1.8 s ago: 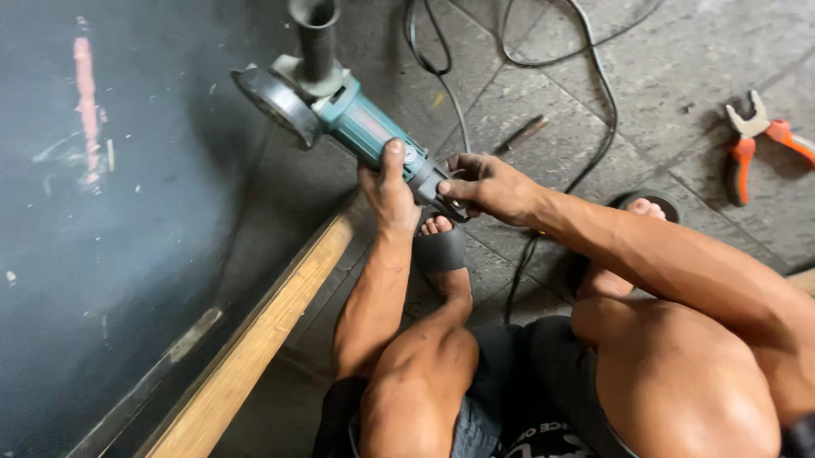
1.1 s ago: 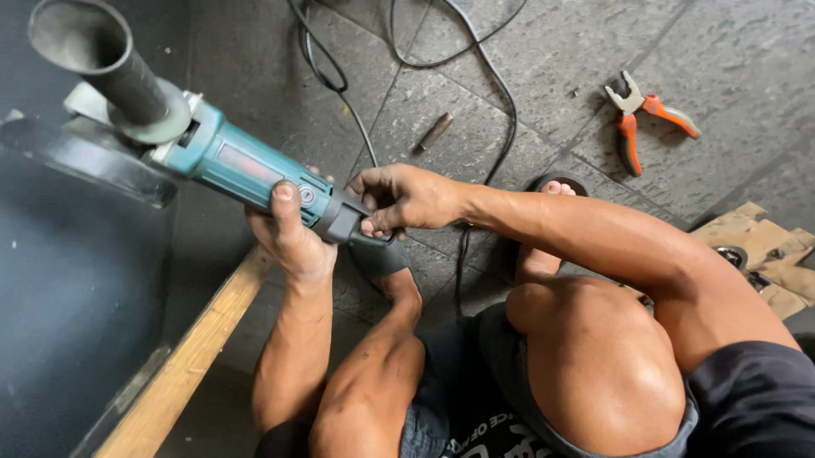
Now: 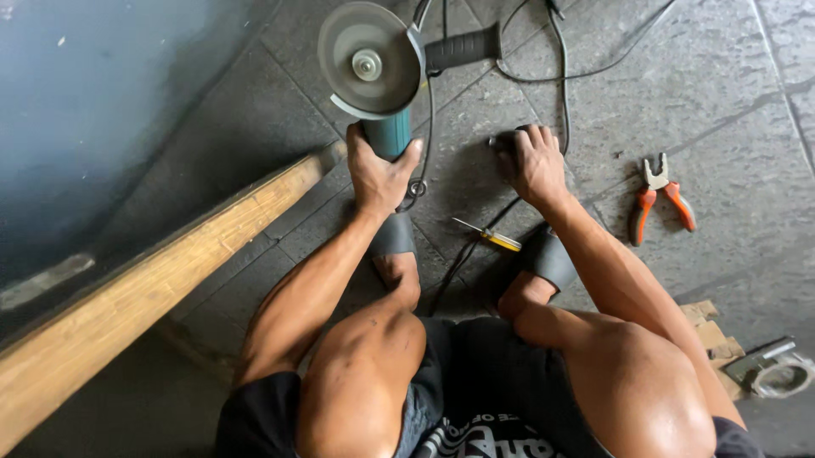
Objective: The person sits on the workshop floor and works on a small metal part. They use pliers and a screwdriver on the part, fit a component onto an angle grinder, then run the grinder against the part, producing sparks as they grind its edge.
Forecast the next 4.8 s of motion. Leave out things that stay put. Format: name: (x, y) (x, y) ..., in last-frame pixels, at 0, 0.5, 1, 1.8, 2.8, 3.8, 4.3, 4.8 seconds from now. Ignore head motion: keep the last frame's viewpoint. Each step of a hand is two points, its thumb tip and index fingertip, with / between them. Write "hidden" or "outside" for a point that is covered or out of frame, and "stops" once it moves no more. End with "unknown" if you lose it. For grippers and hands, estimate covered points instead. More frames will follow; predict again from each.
teal angle grinder: (382, 102) (496, 127) (446, 128) (438, 125) stops
short metal tube: (507, 140) (642, 175) (545, 166) (523, 145) stops
left hand: (441, 106)/(378, 74) (512, 155)/(502, 80) (453, 150)/(439, 88) (440, 140)/(419, 85) (438, 143)/(418, 97) (437, 142)/(418, 98) (435, 144)/(416, 97) (434, 148)/(415, 103)
right hand: (483, 127)/(489, 101) (645, 150)/(646, 150) (527, 139)/(532, 127) (491, 117)/(505, 96) (500, 110)/(505, 102) (494, 114)/(505, 91) (500, 112)/(503, 98) (506, 112)/(512, 99)

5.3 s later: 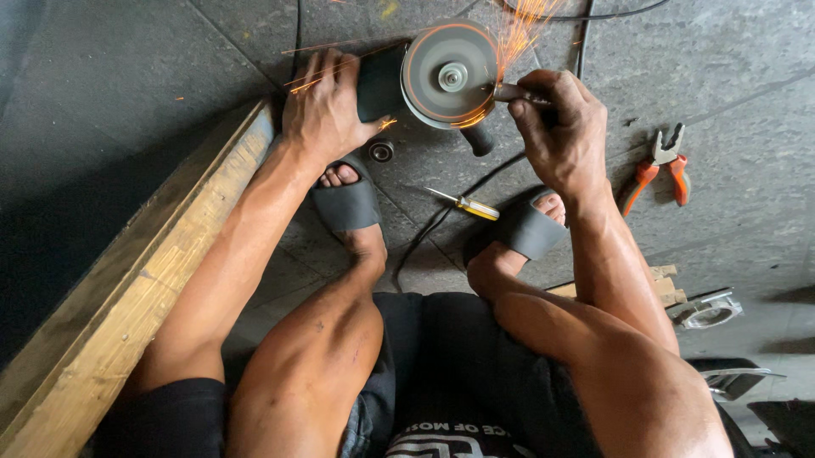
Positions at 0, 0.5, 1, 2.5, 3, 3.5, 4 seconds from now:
right hand: (497, 75)/(511, 51) (493, 62)/(504, 73) (492, 78)/(507, 61) (499, 69)/(513, 48) (499, 64)/(509, 52) (498, 56)/(500, 65) (492, 80)/(513, 45)

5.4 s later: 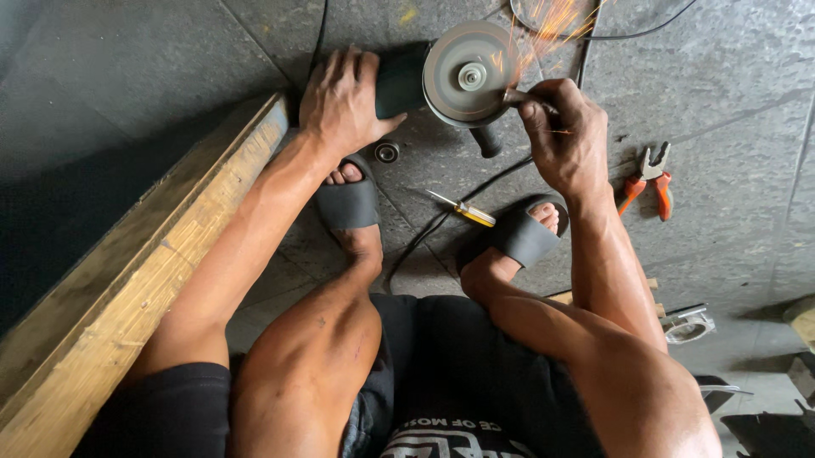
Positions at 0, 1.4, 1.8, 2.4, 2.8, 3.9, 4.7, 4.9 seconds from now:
left hand: (422, 109)/(390, 23) (428, 105)/(392, 12) (416, 110)/(384, 36) (418, 109)/(384, 42) (434, 107)/(390, 45) (419, 106)/(387, 30) (435, 100)/(397, 3) (436, 100)/(398, 1)
right hand: (504, 69)/(518, 61) (504, 70)/(521, 42) (517, 78)/(528, 57) (527, 99)/(527, 91) (517, 83)/(526, 83) (502, 76)/(519, 45) (484, 32)/(487, 45) (480, 44)/(495, 40)

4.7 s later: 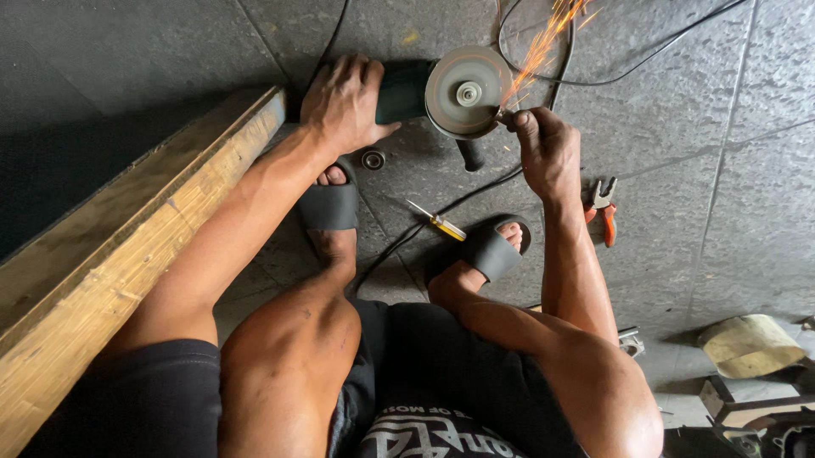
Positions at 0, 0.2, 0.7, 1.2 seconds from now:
short metal tube: (508, 120) (509, 117) (518, 120) (527, 124)
left hand: (430, 113)/(410, 22) (432, 113)/(412, 21) (442, 115)/(451, 102) (413, 194)/(448, 140)
right hand: (488, 56)/(485, 70) (483, 66)/(493, 65) (484, 86)/(502, 66) (487, 89)/(509, 63)

